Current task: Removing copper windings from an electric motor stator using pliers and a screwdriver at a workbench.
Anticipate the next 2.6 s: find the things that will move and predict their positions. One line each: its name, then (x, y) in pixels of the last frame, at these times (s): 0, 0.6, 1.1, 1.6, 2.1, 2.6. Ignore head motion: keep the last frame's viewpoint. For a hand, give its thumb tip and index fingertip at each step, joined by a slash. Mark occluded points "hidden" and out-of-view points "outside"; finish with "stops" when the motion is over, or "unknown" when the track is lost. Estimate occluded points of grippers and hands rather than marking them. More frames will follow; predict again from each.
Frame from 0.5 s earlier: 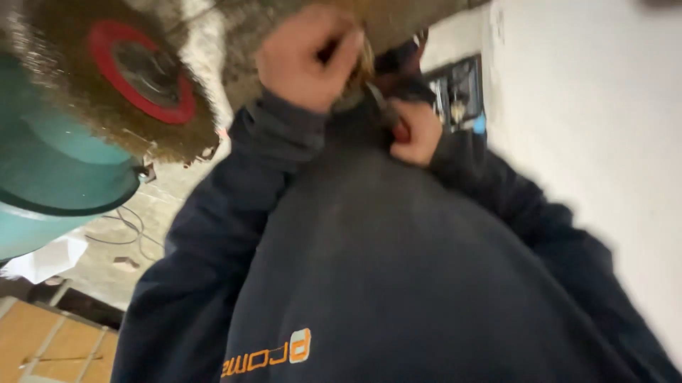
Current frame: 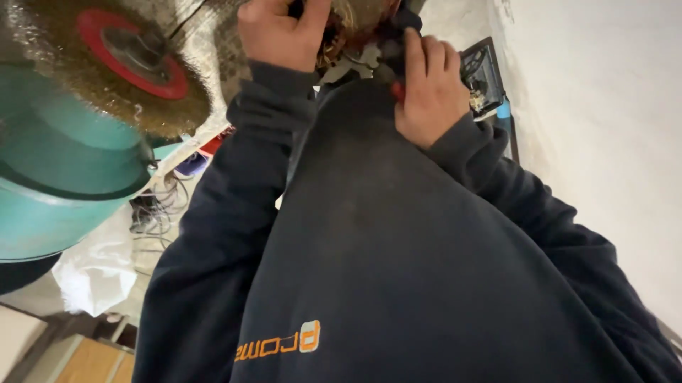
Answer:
red-handled pliers: (396, 81) (382, 87) (394, 73) (387, 81) (393, 59) (478, 11)
motor stator with copper windings: (325, 32) (332, 42) (323, 35) (325, 40) (334, 28) outside
left hand: outside outside/(314, 16) outside/(304, 18) outside/(311, 11) outside outside
right hand: (400, 87)/(414, 34) (387, 119)/(372, 94) (397, 84)/(405, 30) (396, 109)/(383, 55) (395, 103)/(369, 72) (481, 40)/outside

